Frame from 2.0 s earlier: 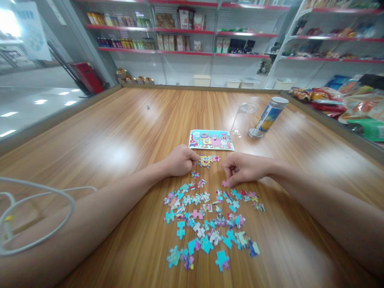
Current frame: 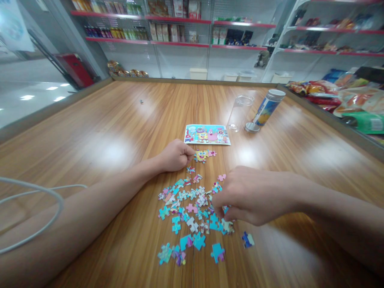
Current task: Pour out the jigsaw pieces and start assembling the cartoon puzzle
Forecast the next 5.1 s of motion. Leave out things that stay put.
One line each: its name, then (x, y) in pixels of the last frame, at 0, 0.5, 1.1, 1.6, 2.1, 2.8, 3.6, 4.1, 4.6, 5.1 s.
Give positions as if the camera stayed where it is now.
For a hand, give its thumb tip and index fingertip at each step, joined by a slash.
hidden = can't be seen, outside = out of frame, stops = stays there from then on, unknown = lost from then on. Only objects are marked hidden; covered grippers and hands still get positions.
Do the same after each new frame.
left hand: (182, 161)/(182, 164) (182, 161)/(182, 165) (183, 157)/(189, 163) (185, 154)/(202, 159) (185, 154)/(204, 158) (185, 154)/(202, 159) (184, 152)/(201, 156) (185, 153)/(202, 158) stops
right hand: (229, 218)/(228, 218) (233, 225)/(232, 225) (213, 171)/(210, 165) (211, 171)/(216, 172) (210, 166)/(204, 162) (209, 168)/(204, 163) (213, 155)/(213, 154) (210, 171)/(209, 165) (210, 170)/(210, 165) (207, 169)/(206, 163)

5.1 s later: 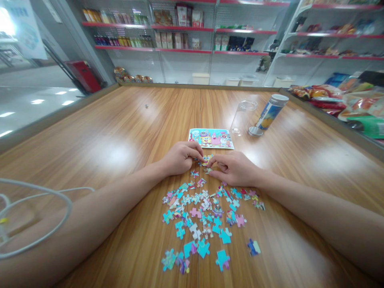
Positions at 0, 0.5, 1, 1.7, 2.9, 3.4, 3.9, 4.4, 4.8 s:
pink puzzle piece: (196, 213) (196, 213) (196, 213) (196, 213) (196, 213) (195, 214) (193, 217) (191, 220) (191, 220)
left hand: (188, 158)/(206, 163) (190, 161)/(208, 168) (189, 162)/(207, 169) (186, 157)/(192, 164) (188, 172)/(192, 183) (187, 171)/(190, 182) (187, 171)/(189, 182) (187, 171)/(189, 182) (186, 162)/(194, 170)
right hand: (211, 173)/(209, 167) (211, 172)/(210, 167) (223, 168)/(210, 167) (218, 173)/(208, 173) (212, 197)/(211, 197) (211, 224)/(204, 216) (208, 229)/(204, 223) (206, 238)/(202, 229) (215, 164)/(209, 159)

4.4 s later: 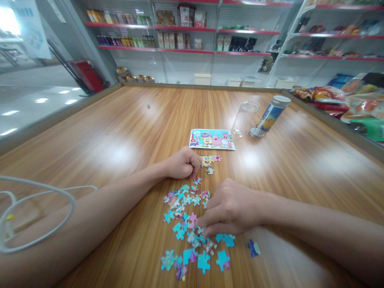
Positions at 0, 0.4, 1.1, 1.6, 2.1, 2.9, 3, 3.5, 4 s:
left hand: (188, 171)/(190, 182) (187, 162)/(195, 170) (188, 155)/(201, 158) (192, 153)/(204, 156) (189, 154)/(204, 155) (191, 155)/(205, 158) (191, 156)/(206, 158) (191, 159)/(207, 163) (193, 158)/(208, 162)
right hand: (206, 238)/(202, 229) (216, 165)/(210, 160) (220, 158)/(220, 159) (222, 157)/(223, 159) (221, 158)/(221, 157) (220, 159)/(218, 158) (221, 157)/(217, 154) (220, 165)/(212, 165) (209, 197)/(200, 192)

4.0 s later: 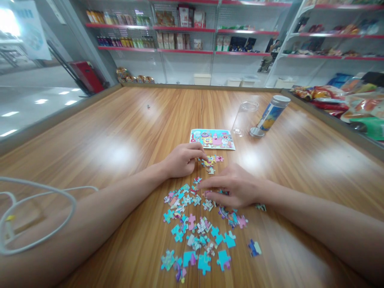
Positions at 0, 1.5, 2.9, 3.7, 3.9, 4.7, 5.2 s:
left hand: (193, 158)/(209, 162) (193, 158)/(208, 162) (193, 169)/(195, 180) (201, 164)/(212, 170) (199, 156)/(208, 165) (214, 200)/(223, 201) (203, 165)/(210, 176)
right hand: (209, 197)/(200, 192) (208, 247)/(181, 214) (234, 165)/(242, 165) (244, 187)/(240, 185) (241, 189)/(234, 191) (239, 197)/(248, 189) (230, 195)/(225, 195)

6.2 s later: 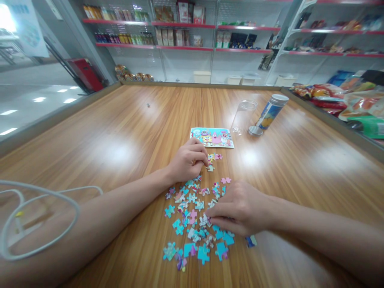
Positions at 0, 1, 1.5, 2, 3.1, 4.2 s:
turquoise edge puzzle piece: (203, 254) (203, 254) (203, 255) (207, 263) stops
right hand: (214, 223)/(212, 220) (215, 241)/(203, 233) (206, 242)/(207, 235) (212, 196)/(216, 199) (212, 200)/(214, 203) (209, 199)/(212, 197)

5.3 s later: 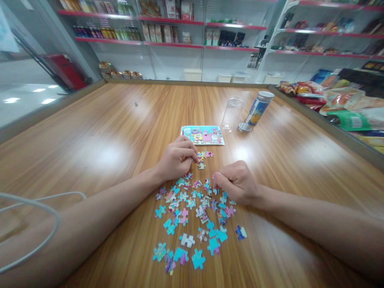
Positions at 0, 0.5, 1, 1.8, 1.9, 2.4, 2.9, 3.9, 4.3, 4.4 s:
left hand: (190, 155)/(198, 164) (188, 156)/(198, 164) (186, 156)/(198, 165) (184, 158)/(198, 166) (184, 158)/(198, 166) (183, 158)/(198, 165) (182, 159)/(198, 165) (184, 155)/(197, 163) stops
right hand: (215, 175)/(225, 192) (221, 205)/(239, 203) (221, 206)/(233, 212) (211, 206)/(215, 213) (211, 210)/(215, 217) (210, 215)/(211, 219) (208, 204)/(211, 208) (204, 232)/(180, 201) (205, 254)/(178, 210) (205, 253)/(178, 209)

